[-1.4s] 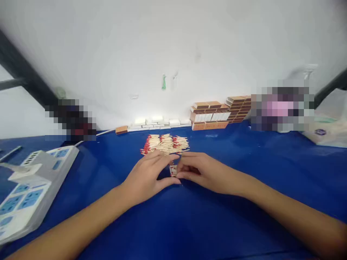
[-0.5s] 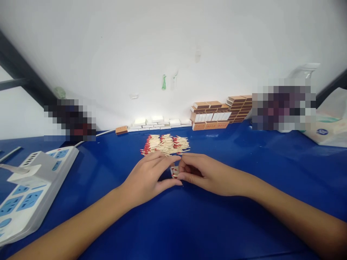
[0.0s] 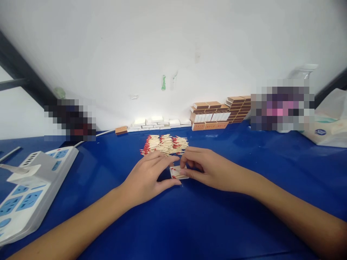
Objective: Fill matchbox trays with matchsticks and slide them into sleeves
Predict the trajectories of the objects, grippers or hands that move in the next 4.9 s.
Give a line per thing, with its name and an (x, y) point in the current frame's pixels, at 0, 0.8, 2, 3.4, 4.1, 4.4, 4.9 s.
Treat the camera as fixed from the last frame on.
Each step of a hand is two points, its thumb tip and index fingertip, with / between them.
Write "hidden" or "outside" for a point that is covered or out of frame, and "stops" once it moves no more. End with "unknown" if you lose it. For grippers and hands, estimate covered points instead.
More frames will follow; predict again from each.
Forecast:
left hand: (181, 184)/(179, 162) (179, 177)/(180, 157) (182, 184)/(181, 163) (179, 177)/(179, 152) (180, 181)/(180, 156) stops
right hand: (181, 171)/(185, 171) (185, 178)/(187, 164) (183, 167)/(188, 171) (185, 165)/(187, 167) (184, 168)/(187, 172) (182, 166)/(185, 171) (182, 146)/(179, 144)

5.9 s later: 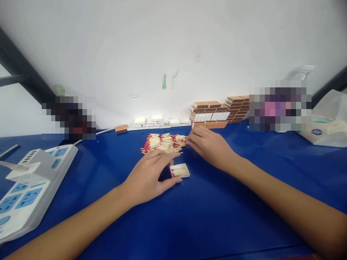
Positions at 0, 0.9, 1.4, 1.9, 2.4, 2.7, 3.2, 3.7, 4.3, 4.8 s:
small bunch of red-tipped matchsticks: (184, 141) (183, 150) (184, 153) (183, 152) (183, 154) (183, 152) (183, 152) (184, 152) (181, 161) (177, 170)
left hand: (181, 179)/(182, 155) (178, 174)/(177, 151) (179, 176)/(179, 152) (179, 177)/(177, 151) (183, 185)/(182, 155) (179, 182)/(182, 155) (179, 180)/(182, 156) (181, 182)/(175, 166) stops
right hand: (187, 142)/(188, 143) (186, 150)/(188, 153) (186, 152)/(187, 155) (186, 153)/(187, 155) (186, 154)/(185, 156) (187, 152)/(188, 155) (188, 152)/(188, 155) (187, 152)/(188, 155) (184, 161)/(183, 165) (180, 171)/(179, 172)

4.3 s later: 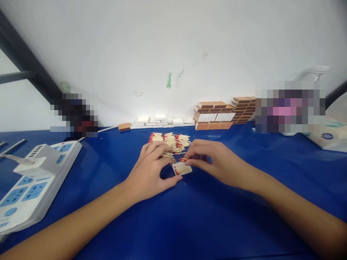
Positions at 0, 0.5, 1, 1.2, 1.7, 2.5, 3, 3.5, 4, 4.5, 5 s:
small bunch of red-tipped matchsticks: (184, 160) (180, 170) (181, 170) (182, 171) (182, 170) (183, 170) (183, 170) (180, 171) (179, 172) (180, 173) (182, 174)
right hand: (187, 160)/(187, 165) (183, 171)/(182, 171) (185, 168)/(187, 171) (184, 167)/(185, 170) (186, 169)/(189, 172) (186, 165)/(187, 169) (188, 165)/(188, 169) (184, 174)/(184, 177) (182, 176)/(184, 179) (180, 177)/(183, 180) (183, 171)/(184, 173)

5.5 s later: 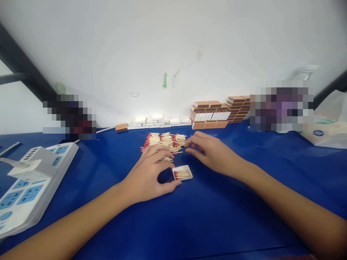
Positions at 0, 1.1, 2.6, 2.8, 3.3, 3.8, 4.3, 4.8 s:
small bunch of red-tipped matchsticks: hidden (177, 152) (178, 168) stops
right hand: (188, 149)/(188, 150) (180, 151)/(182, 153) (182, 168)/(185, 171) (182, 167)/(184, 171) (181, 168)/(185, 171) (182, 168)/(187, 170) stops

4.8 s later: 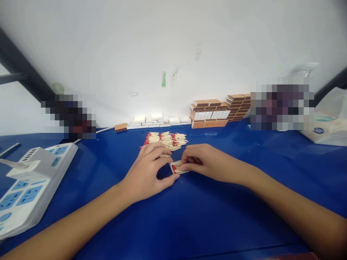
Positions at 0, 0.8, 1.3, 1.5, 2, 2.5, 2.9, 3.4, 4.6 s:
small bunch of red-tipped matchsticks: hidden hidden hidden hidden (179, 144) (179, 145) (180, 160) (177, 167) (177, 169)
right hand: (182, 167)/(188, 169) (181, 169)/(186, 169) (179, 170)/(187, 171) (183, 148)/(183, 146) (183, 145)/(184, 146) (183, 145)/(185, 146) (183, 158)/(187, 162) (178, 168)/(181, 172) (180, 170)/(182, 170)

